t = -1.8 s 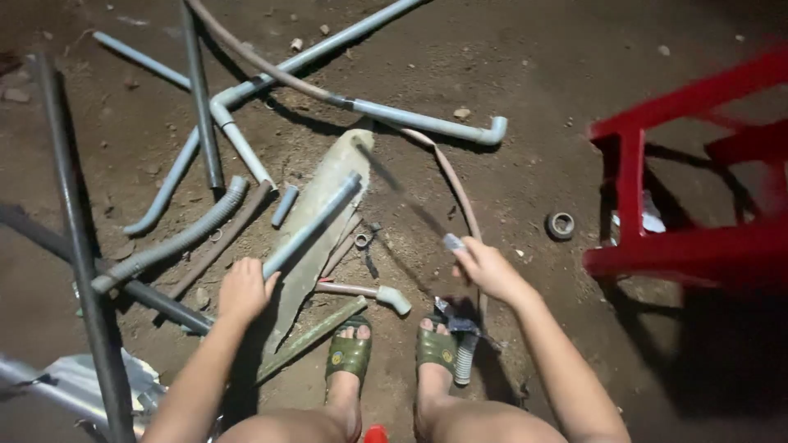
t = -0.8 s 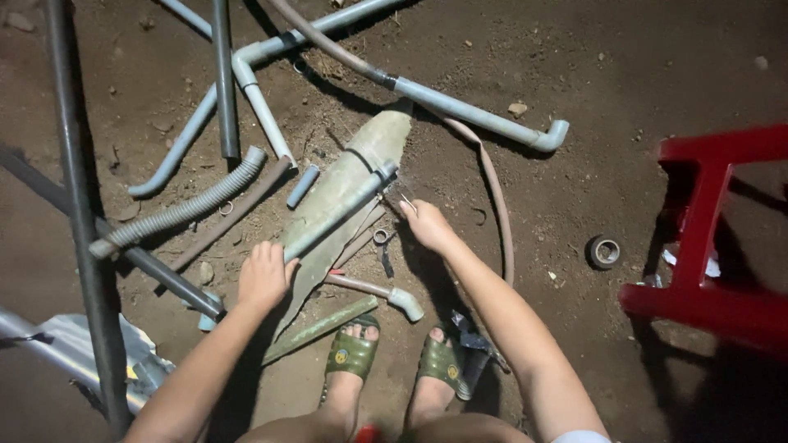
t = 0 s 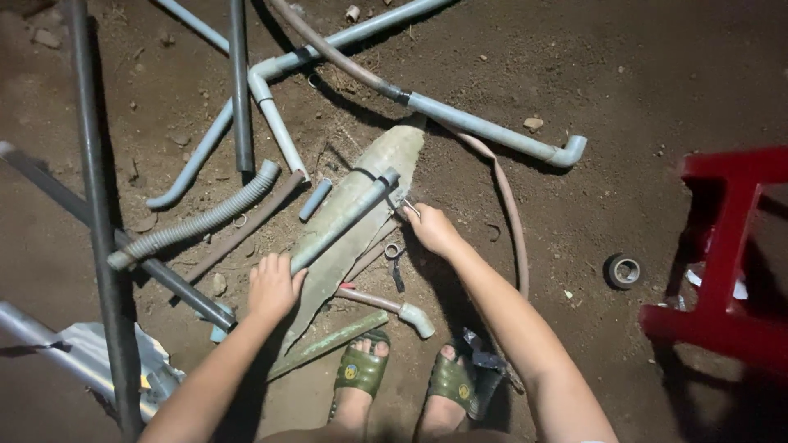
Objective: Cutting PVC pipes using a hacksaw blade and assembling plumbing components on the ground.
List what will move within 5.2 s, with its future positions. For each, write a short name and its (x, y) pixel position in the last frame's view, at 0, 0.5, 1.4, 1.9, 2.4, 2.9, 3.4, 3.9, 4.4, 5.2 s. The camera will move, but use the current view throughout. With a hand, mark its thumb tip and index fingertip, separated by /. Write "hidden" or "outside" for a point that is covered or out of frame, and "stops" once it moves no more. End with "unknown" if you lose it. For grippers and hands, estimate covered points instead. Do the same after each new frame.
straight grey-blue PVC pipe with greenish end: (339, 225) (331, 230) (326, 238) stops
thin hacksaw blade: (376, 170) (376, 175) (369, 174) (402, 202) (413, 214) (383, 182) (388, 190) (411, 211) (392, 187) (405, 205)
left hand: (306, 273)/(288, 262) (367, 213)/(358, 190) (364, 212)/(352, 186) (363, 211)/(353, 186) (365, 209)/(354, 186) (365, 214)/(358, 188) (364, 210)/(353, 186) (363, 209)/(352, 186) (363, 216)/(354, 192) (362, 210)/(352, 185)
right hand: (407, 210)/(410, 219) (406, 211)/(409, 222) (397, 206)/(402, 225) (430, 230)/(434, 251) (446, 247)/(450, 263) (408, 208)/(412, 229) (428, 229)/(428, 250) (456, 253)/(460, 274) (420, 217)/(425, 237) (435, 239)/(435, 257)

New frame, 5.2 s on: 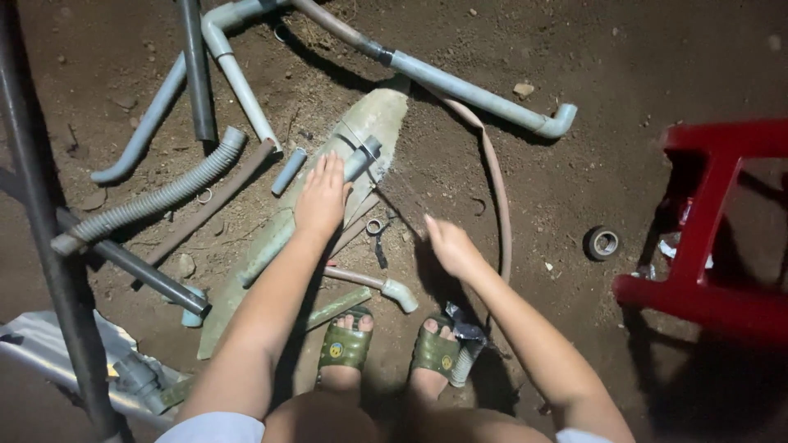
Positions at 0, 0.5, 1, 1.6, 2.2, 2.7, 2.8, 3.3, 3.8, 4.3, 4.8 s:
thin hacksaw blade: (396, 180) (370, 154) (397, 190) (396, 195) (378, 172) (372, 164) (377, 172) (356, 144) (383, 177) (393, 190) (389, 184)
right hand: (429, 218)/(427, 235) (398, 186)/(401, 204) (444, 242)/(441, 258) (440, 247)/(437, 263) (412, 221)/(413, 241) (404, 197)/(407, 216) (412, 208)/(413, 228) (397, 193)/(397, 215) (424, 226)/(420, 251) (435, 242)/(432, 258) (434, 237)/(433, 258)

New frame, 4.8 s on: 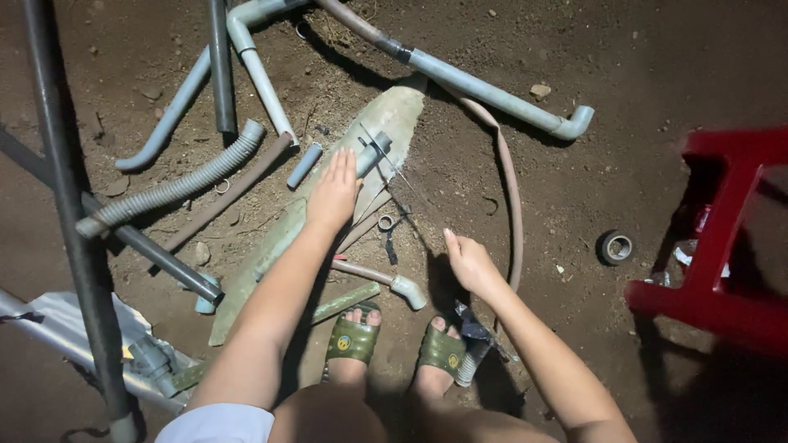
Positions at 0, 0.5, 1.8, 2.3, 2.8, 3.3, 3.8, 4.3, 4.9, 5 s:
thin hacksaw blade: (404, 178) (398, 173) (396, 171) (382, 150) (395, 162) (411, 184) (399, 173) (390, 167) stops
right hand: (448, 232)/(445, 254) (431, 219)/(430, 236) (429, 210)/(427, 227) (412, 186)/(412, 207) (437, 204)/(436, 227) (461, 236)/(460, 258) (442, 219)/(441, 238) (422, 198)/(425, 216) (425, 207)/(424, 228) (420, 201)/(421, 222)

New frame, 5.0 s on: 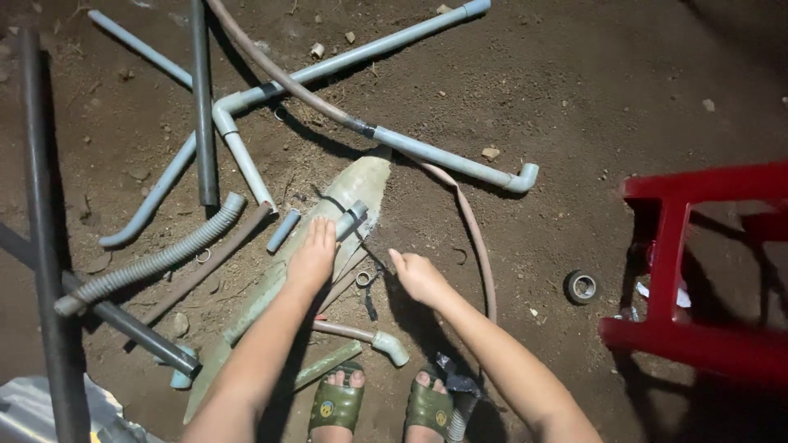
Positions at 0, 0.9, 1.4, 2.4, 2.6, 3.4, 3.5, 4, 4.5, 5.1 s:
straight grey-blue PVC pipe with greenish end: (297, 273) (301, 271) (303, 272) (304, 274) (305, 273) (292, 268) (293, 267) (292, 268) (295, 269) (313, 256)
thin hacksaw blade: (363, 223) (384, 245) (367, 227) (385, 245) (392, 253) (379, 243) (365, 230) (377, 245) (367, 229) (379, 218)
left hand: (338, 245)/(329, 220) (339, 243)/(329, 220) (340, 242)/(329, 219) (338, 244)/(328, 221) (338, 245)/(328, 221) (333, 239)/(324, 215) (333, 238)/(324, 215) (332, 238)/(323, 215) (328, 242)/(318, 218) (348, 233)/(337, 204)
right hand: (393, 251)/(396, 271) (422, 280)/(421, 296) (396, 257)/(399, 277) (422, 277)/(424, 297) (434, 293)/(434, 310) (419, 285)/(420, 302) (401, 265)/(405, 282) (417, 287)/(417, 302) (405, 258)/(411, 275) (414, 253)/(421, 268)

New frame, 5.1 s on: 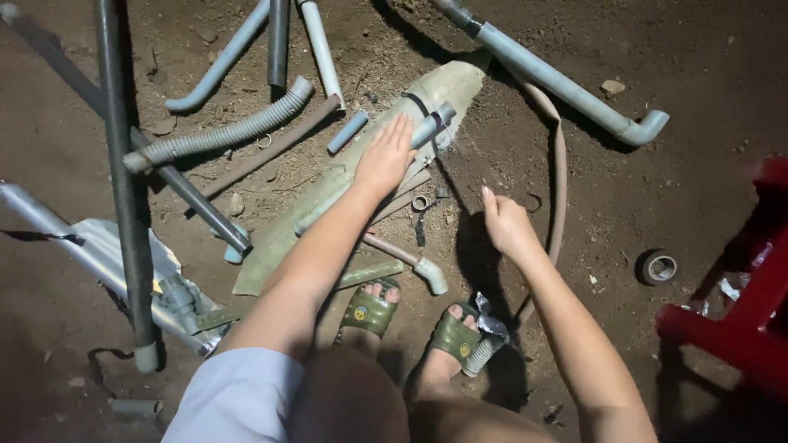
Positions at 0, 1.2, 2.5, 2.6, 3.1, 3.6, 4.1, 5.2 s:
thin hacksaw blade: (454, 144) (430, 108) (463, 155) (450, 131) (471, 154) (460, 138) (438, 118) (451, 145)
right hand: (486, 191)/(486, 209) (462, 151)/(456, 174) (502, 203)/(497, 225) (489, 179)/(484, 201) (517, 211)/(511, 235) (498, 185)/(495, 209) (469, 152)/(469, 175) (489, 184)/(490, 208)

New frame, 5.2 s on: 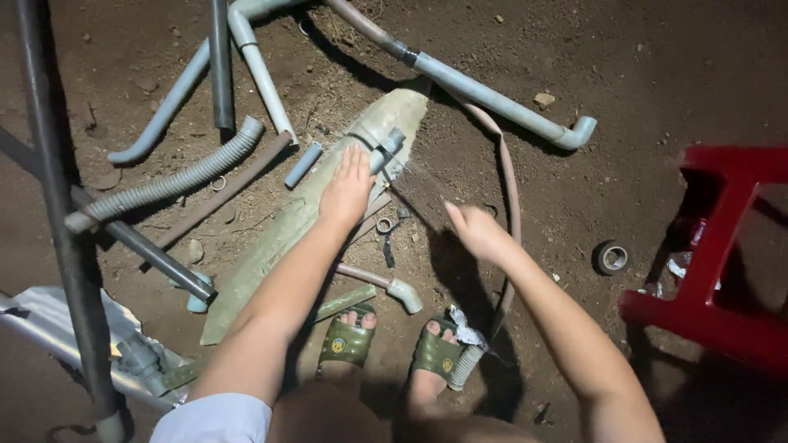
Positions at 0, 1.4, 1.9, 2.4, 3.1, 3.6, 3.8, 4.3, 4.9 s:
thin hacksaw blade: (408, 170) (407, 161) (422, 179) (403, 159) (405, 160) (401, 155) (403, 156) (400, 151) (417, 174)
right hand: (448, 204)/(453, 225) (443, 196)/(444, 216) (463, 226)/(466, 245) (437, 194)/(442, 212) (441, 192)/(443, 211) (435, 187)/(437, 207) (437, 191)/(439, 211) (440, 187)/(441, 209) (458, 214)/(458, 229)

